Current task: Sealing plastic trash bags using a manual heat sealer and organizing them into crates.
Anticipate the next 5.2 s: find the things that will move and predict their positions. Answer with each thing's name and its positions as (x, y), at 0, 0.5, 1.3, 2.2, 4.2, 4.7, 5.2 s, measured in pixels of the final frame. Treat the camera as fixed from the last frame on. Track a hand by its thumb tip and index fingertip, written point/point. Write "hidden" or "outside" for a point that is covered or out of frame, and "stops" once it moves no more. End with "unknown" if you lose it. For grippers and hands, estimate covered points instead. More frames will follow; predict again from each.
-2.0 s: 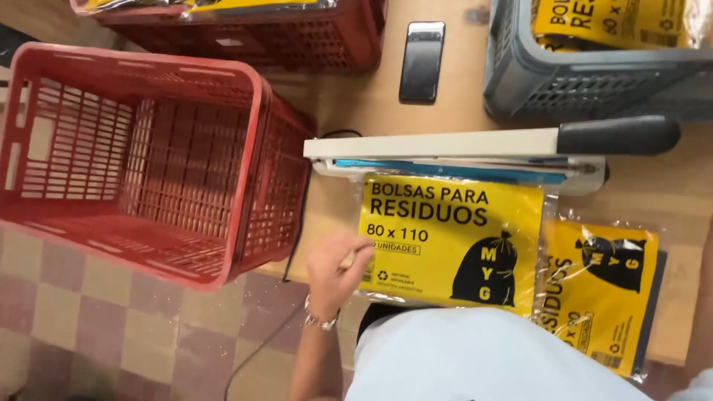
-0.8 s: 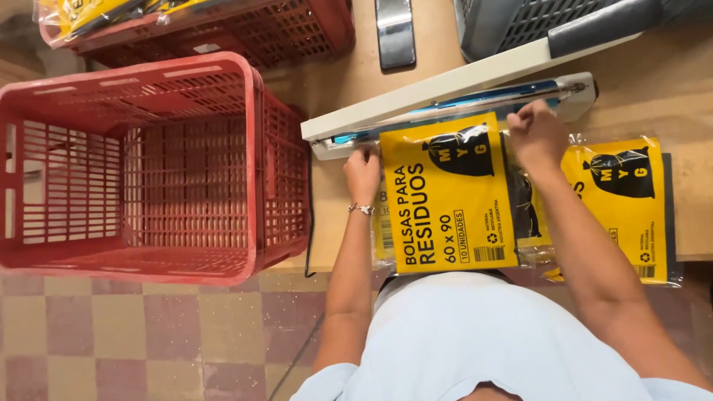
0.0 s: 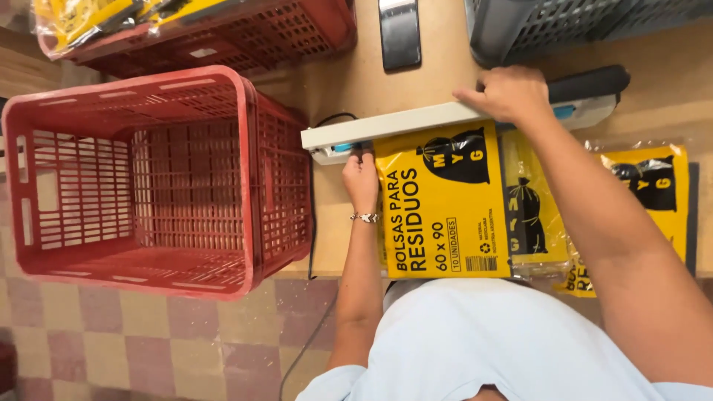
white heat sealer arm with black handle: (468, 110) (468, 113) (465, 114) (484, 93) stops
yellow 60x90 trash bag pack: (442, 200) (446, 195) (449, 204) (458, 218) (651, 210) stops
left hand: (367, 156)/(366, 173) (399, 171)/(392, 184) (414, 180)/(395, 182) (408, 204)/(409, 186) unknown
right hand: (453, 94)/(492, 101) (451, 98)/(490, 98) (451, 101)/(482, 102) (492, 209)/(525, 179) outside outside outside

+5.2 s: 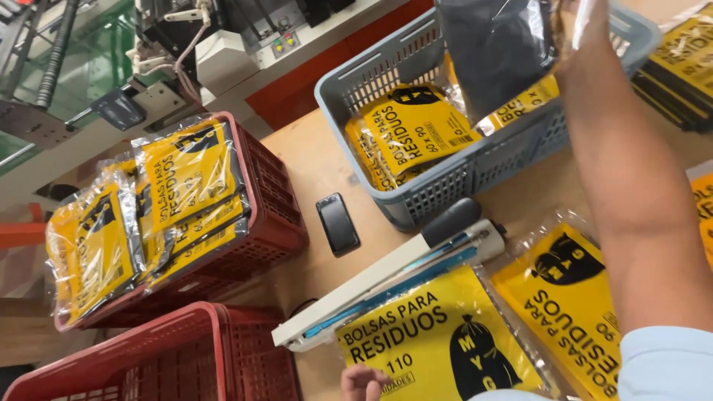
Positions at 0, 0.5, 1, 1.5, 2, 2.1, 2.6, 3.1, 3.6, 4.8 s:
white heat sealer arm with black handle: (381, 268) (381, 268) (381, 268) (381, 268) (381, 268) (381, 268) (381, 268) (400, 267) (401, 266) (397, 258)
yellow 60x90 trash bag pack: (501, 50) (527, 228) (415, 355) (419, 350) (419, 365) (419, 359) (422, 347) (419, 347) (413, 346) (425, 354)
left hand: (373, 376)/(372, 372) (398, 381)/(424, 359) (317, 351)/(355, 323) (345, 334)/(343, 329) (347, 334)/(352, 341) (345, 331)/(351, 337) (343, 323)/(350, 326) (338, 326)/(346, 347) (367, 329)/(364, 342) (378, 341)/(374, 359)
right hand: (567, 31)/(568, 23) (551, 272)/(554, 264) (445, 311)/(454, 287) (475, 331)/(482, 318) (449, 293)/(456, 287) (442, 281)/(444, 281) (402, 273)/(420, 279) (374, 263)/(403, 251) (375, 263)/(405, 252) (392, 277)/(389, 269)

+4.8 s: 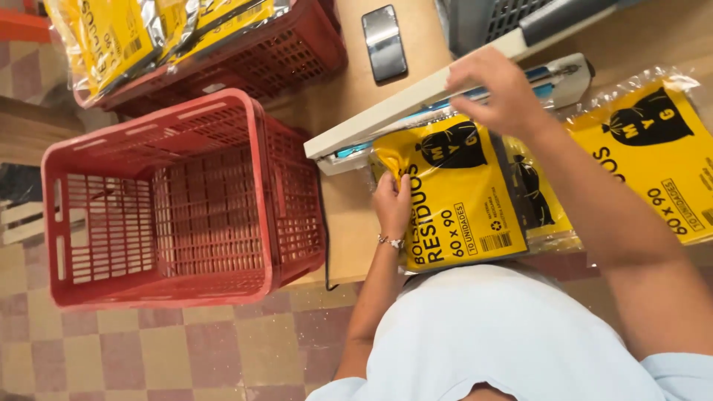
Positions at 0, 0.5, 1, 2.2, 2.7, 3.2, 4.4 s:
yellow 60x90 trash bag pack: (451, 195) (462, 204) (462, 198) hidden hidden hidden (662, 169)
yellow 60x90 trash bag pack: hidden hidden hidden outside outside outside (468, 201)
left hand: (405, 177)/(398, 191) (401, 148)/(402, 146) (417, 144)/(411, 147) unknown
right hand: (448, 98)/(447, 87) (498, 157)/(509, 145) (511, 191)/(529, 203) outside outside outside (508, 144)/(518, 135)

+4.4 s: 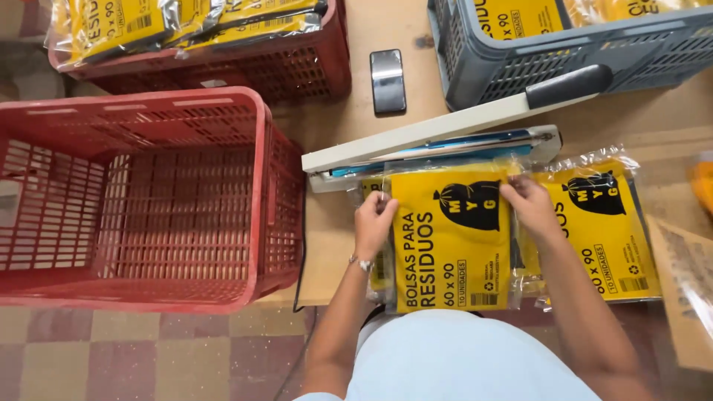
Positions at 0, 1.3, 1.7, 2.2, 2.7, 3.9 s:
white heat sealer arm with black handle: (457, 121) (447, 146) (445, 146) (446, 145) (446, 146) (476, 127)
yellow 60x90 trash bag pack: (451, 237) (432, 227) (432, 225) (432, 224) (432, 223) (523, 244)
left hand: (398, 204)/(393, 206) (360, 183)/(364, 192) (379, 181)/(375, 194) (385, 186)/(378, 194) (396, 190)/(381, 195) (444, 197)/(446, 197)
right hand: (493, 191)/(500, 185) (428, 135)/(453, 139) (427, 138)/(449, 144) (430, 136)/(450, 142) (430, 137)/(449, 143) (547, 253)/(549, 249)

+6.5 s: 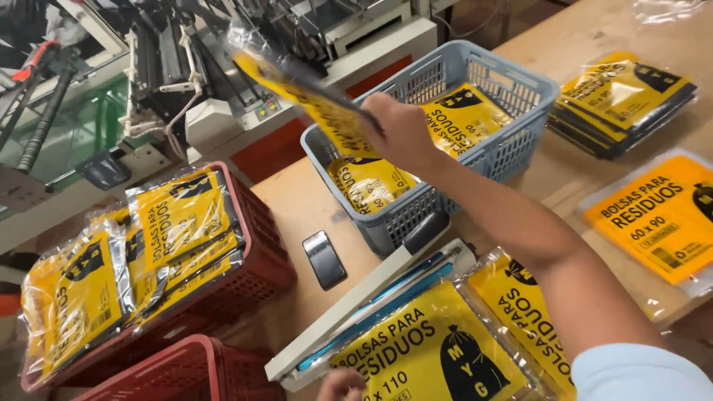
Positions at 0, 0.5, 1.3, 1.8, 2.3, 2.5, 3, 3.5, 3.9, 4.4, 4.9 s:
white heat sealer arm with black handle: (362, 292) (362, 292) (362, 292) (379, 283) (378, 293) (379, 292) (381, 293) (382, 292) (378, 280) stops
yellow 60x90 trash bag pack: (312, 100) (400, 383) (410, 370) (412, 369) (415, 370) (412, 371) (405, 371) (405, 369) (410, 371) (474, 339) (543, 289)
left hand: (368, 382)/(368, 378) (362, 379)/(354, 360) (337, 348)/(346, 352) (332, 351)/(342, 351) (337, 355)/(348, 366) (347, 350)/(357, 363) (370, 353)/(364, 379) (373, 352)/(366, 378) (367, 361)/(370, 376) (431, 364)/(421, 378) (429, 368)/(429, 362)
right hand: (354, 115)/(364, 118) (453, 373)/(445, 349) (422, 282)/(427, 284) (351, 282)/(376, 264) (363, 290)/(384, 284) (362, 291)/(382, 284) (362, 291)/(382, 284) (362, 289)/(383, 285) (364, 276)/(363, 273) (512, 338)/(510, 322) (541, 227)/(546, 216)

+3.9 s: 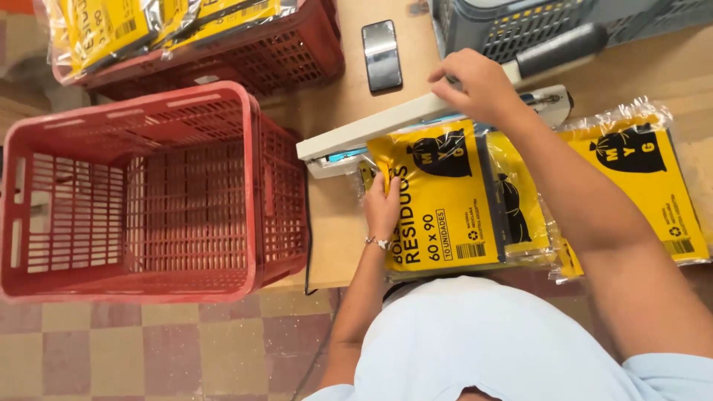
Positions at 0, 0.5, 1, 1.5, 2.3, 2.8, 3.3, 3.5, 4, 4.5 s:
white heat sealer arm with black handle: (451, 96) (453, 91) (453, 91) (453, 91) (453, 91) (453, 91) (453, 91) (453, 91) (453, 107) (450, 113)
yellow 60x90 trash bag pack: (437, 200) (525, 194) (648, 170) (619, 173) stops
yellow 60x90 trash bag pack: outside outside outside outside outside (448, 211) (447, 194) stops
left hand: (396, 178)/(393, 191) (465, 200)/(450, 208) (456, 204)/(459, 200) (437, 218)/(437, 213) (430, 159)/(394, 107) (407, 172)/(402, 168) (380, 163)/(382, 167) (379, 163)/(379, 167) (372, 163)/(369, 179) (399, 163)/(385, 180)
right hand: (435, 85)/(433, 82) (561, 207)/(565, 193) (687, 103)/(705, 91) outside (674, 12)/outside (486, 169)/(497, 165) (496, 120)/(500, 130) (490, 115)/(504, 120) (429, 92)/(457, 95) (428, 99)/(454, 102)

